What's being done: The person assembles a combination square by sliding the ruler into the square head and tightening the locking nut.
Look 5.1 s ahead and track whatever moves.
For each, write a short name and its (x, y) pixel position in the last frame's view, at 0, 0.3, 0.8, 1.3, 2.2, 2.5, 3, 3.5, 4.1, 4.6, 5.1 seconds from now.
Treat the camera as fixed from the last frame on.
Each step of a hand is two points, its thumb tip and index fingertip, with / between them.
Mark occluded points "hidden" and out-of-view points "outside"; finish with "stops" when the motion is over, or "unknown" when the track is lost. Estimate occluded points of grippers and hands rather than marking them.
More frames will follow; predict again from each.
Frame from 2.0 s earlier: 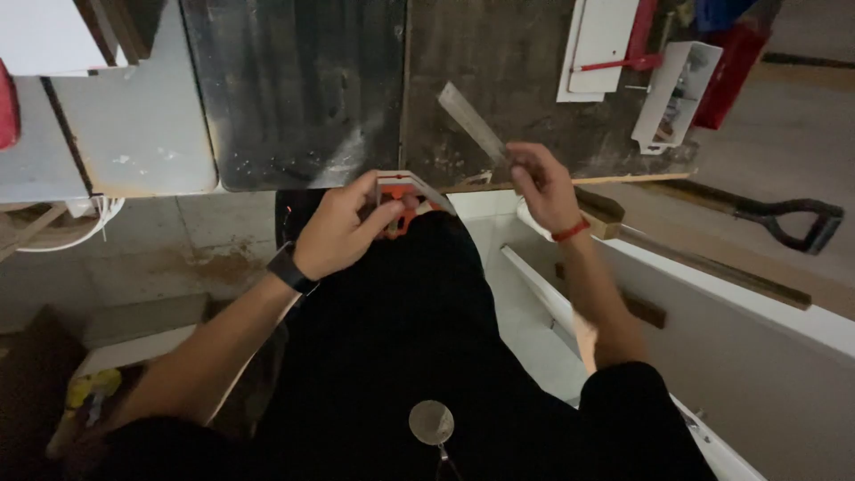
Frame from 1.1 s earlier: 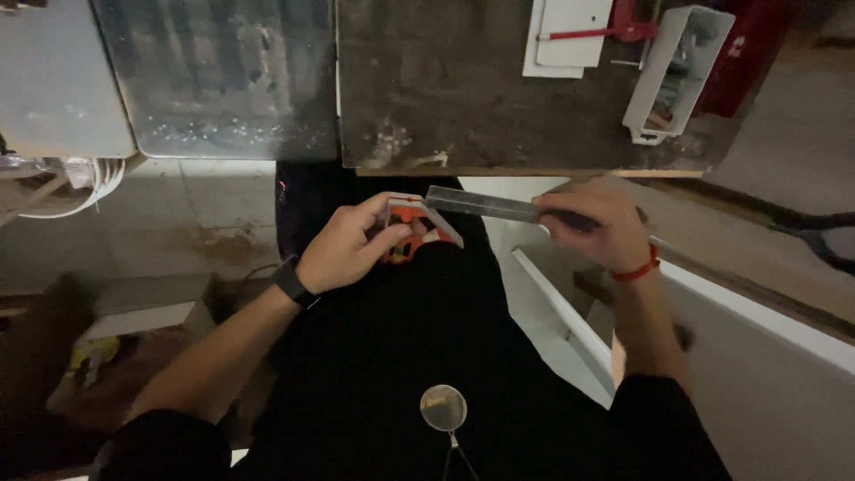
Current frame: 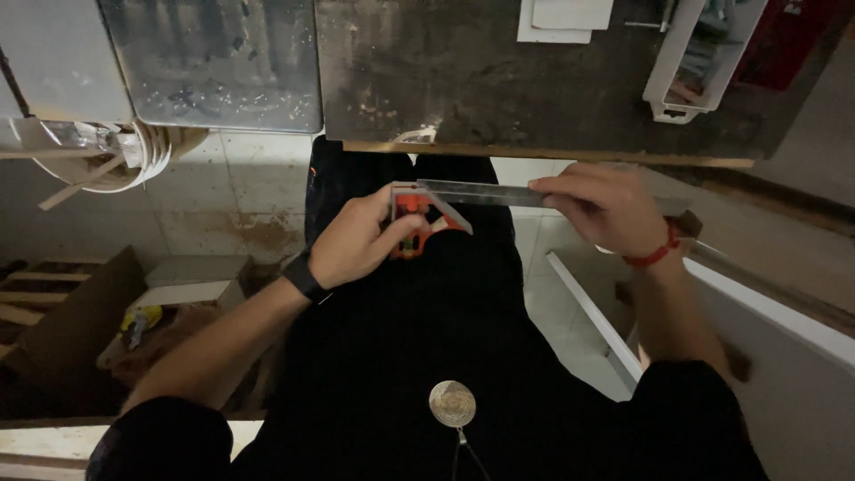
orange combination square head: (422, 218) (413, 214) (400, 203) (392, 198) (398, 253) (396, 252) (388, 244) (389, 234) (392, 210) (407, 184) (397, 166)
steel ruler blade: (541, 198) (534, 193) (523, 179) (522, 177) (546, 246) (535, 237) (530, 229) (518, 202) (531, 183) (540, 162) (527, 144)
left hand: (418, 219)/(424, 193) (406, 221)/(411, 196) (391, 211)/(398, 186) (382, 210)/(387, 185) (387, 263)/(400, 232) (388, 260)/(399, 227) (384, 251)/(394, 218) (379, 246)/(390, 211) (381, 223)/(396, 191) (394, 204)/(400, 147) (385, 171)/(397, 146)
right hand: (548, 196)/(533, 185) (544, 190)/(530, 179) (532, 179)/(517, 166) (535, 178)/(516, 165) (562, 260)/(553, 247) (541, 245)/(539, 237) (542, 242)/(536, 232) (531, 212)/(521, 202) (546, 181)/(532, 180) (548, 170)/(541, 156) (527, 146)/(526, 136)

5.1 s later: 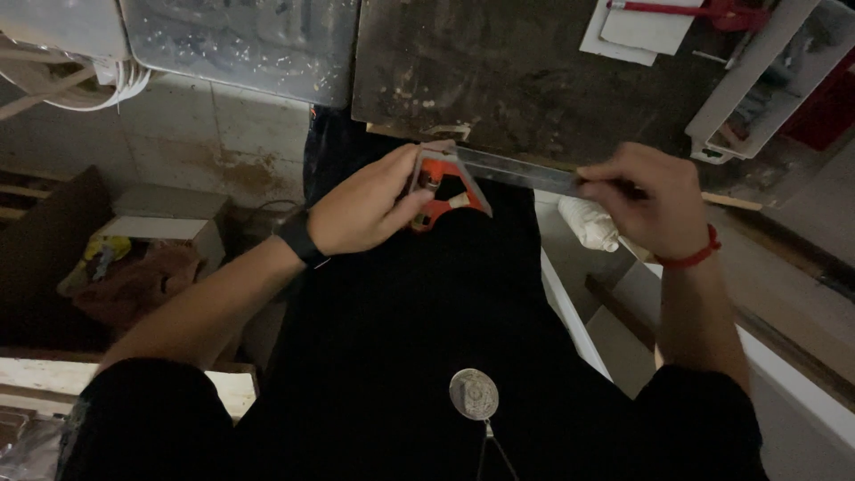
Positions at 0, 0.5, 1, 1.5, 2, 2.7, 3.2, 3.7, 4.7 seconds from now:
orange combination square head: (442, 188) (441, 191) (441, 200) (385, 197) (405, 203) (427, 209) (428, 215) (414, 210) (411, 274)
steel ruler blade: (578, 184) (583, 185) (594, 200) (619, 184) (526, 209) (538, 235) (537, 225) (569, 232) (552, 291)
left hand: (429, 194)/(445, 166) (431, 193)/(454, 155) (424, 205)/(442, 188) (370, 197)/(361, 199) (383, 206)/(386, 194) (408, 215)/(415, 201) (409, 217)/(410, 203) (397, 218)/(388, 219) (402, 265)/(420, 247)
right hand: (578, 187)/(580, 176) (592, 182)/(590, 178) (601, 193)/(601, 187) (635, 184)/(631, 182) (535, 225)/(522, 207) (539, 236)/(549, 259) (540, 228)/(558, 247) (583, 246)/(584, 262) (554, 291)/(548, 279)

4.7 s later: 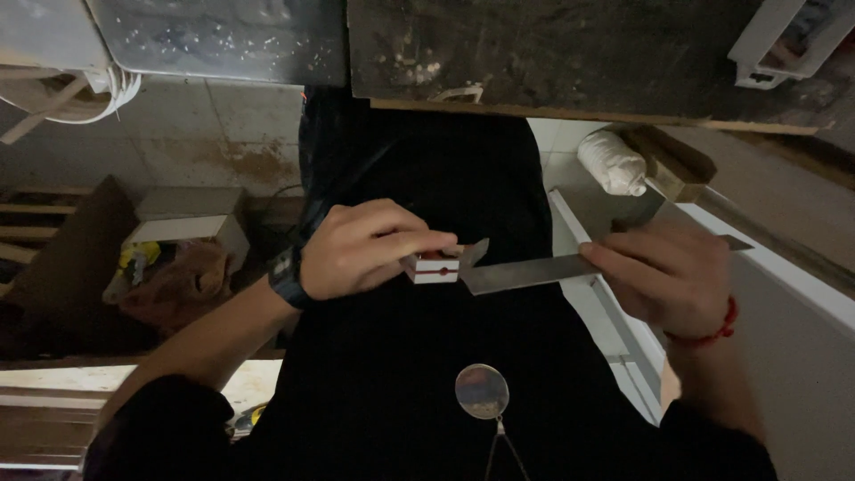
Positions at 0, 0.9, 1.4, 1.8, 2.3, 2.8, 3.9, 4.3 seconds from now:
orange combination square head: (440, 263) (426, 286) (428, 284) (428, 280) (428, 275) (425, 280) (417, 288) (412, 292)
steel ruler blade: (593, 263) (569, 283) (562, 282) (557, 274) (558, 259) (565, 267) (557, 273) (555, 275)
left hand: (428, 254)/(446, 234) (410, 268)/(427, 259) (412, 265)/(430, 258) (411, 263)/(432, 256) (421, 262)/(437, 253) (423, 277)/(414, 261) (409, 286)/(423, 266) (410, 283)/(426, 268)
right hand: (595, 262)/(587, 251) (564, 285)/(559, 272) (551, 276)/(546, 265) (554, 268)/(541, 259) (552, 251)/(536, 245) (553, 269)/(546, 257) (546, 269)/(537, 261) (540, 271)/(531, 266)

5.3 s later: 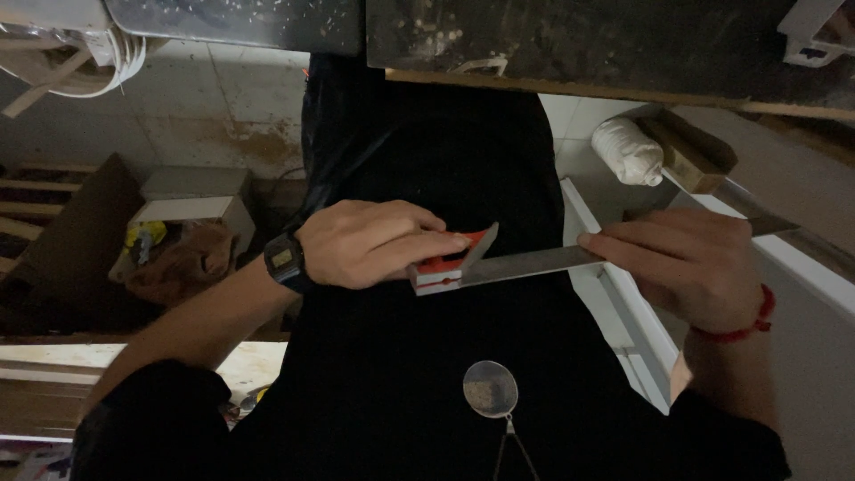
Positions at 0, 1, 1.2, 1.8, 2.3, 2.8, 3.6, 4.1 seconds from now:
steel ruler blade: (608, 251) (614, 245) (608, 250) (604, 250) (596, 243) (584, 231) (594, 239) (587, 246)
left hand: (432, 261)/(453, 239) (430, 256)/(449, 241) (426, 259)/(444, 244) (438, 268)/(448, 242) (434, 268)/(445, 242) (428, 274)/(441, 246) stops
right hand: (598, 257)/(587, 241) (595, 248)/(582, 237) (597, 253)/(579, 240) (593, 241)/(573, 236) (581, 245)/(568, 231) (573, 235)/(558, 222) (581, 252)/(574, 229) (577, 247)/(568, 233)

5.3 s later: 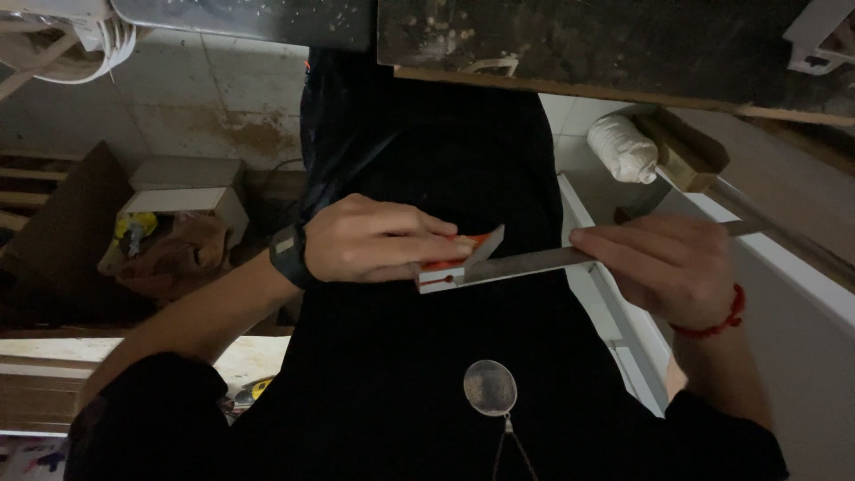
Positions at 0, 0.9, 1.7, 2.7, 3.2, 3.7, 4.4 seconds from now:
orange combination square head: (450, 267) (448, 258) (440, 250) (441, 258) (454, 259) (451, 247) (441, 271)
steel ruler blade: (601, 250) (597, 246) (598, 234) (584, 234) (601, 240) (576, 249) (570, 266)
left hand: (440, 269)/(461, 248) (437, 266)/(460, 236) (444, 250)/(462, 222) (428, 256)/(438, 243) (434, 261)/(447, 245) (432, 241)/(458, 229) (423, 265)/(445, 258)
right hand: (580, 253)/(577, 237) (577, 251)/(575, 235) (575, 229)/(568, 219) (579, 230)/(562, 223) (582, 240)/(577, 228) (515, 230)/(491, 217) (526, 267)/(501, 253)

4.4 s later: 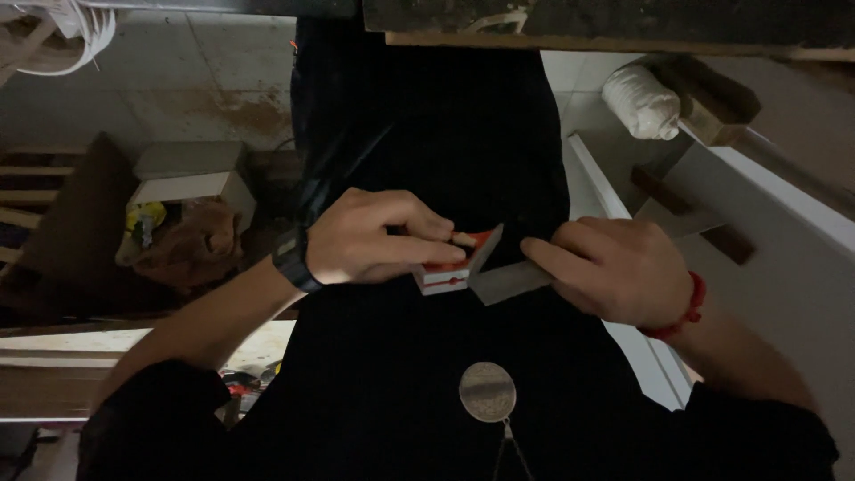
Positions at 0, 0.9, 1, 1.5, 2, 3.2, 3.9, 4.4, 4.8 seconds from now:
orange combination square head: (452, 269) (446, 275) (442, 272) (435, 270) (440, 194) (473, 160) (530, 216) (531, 198) (529, 200)
steel ruler blade: (594, 255) (583, 270) (580, 267) (562, 267) (537, 206) (597, 177) (672, 197) (653, 188) (638, 194)
left hand: (431, 263)/(455, 253) (426, 271)/(447, 259) (436, 266)/(448, 239) (418, 269)/(448, 244) (434, 209)/(441, 149) (465, 165)/(456, 159) (518, 214)/(541, 192) (515, 202)/(538, 176) (507, 200)/(536, 178)
right hand: (545, 257)/(517, 244) (523, 270)/(508, 259) (520, 266)/(507, 255) (509, 261)/(497, 261) (513, 210)/(525, 226) (552, 179)/(559, 180) (612, 204)/(595, 188) (589, 193)/(600, 190) (585, 197)/(587, 195)

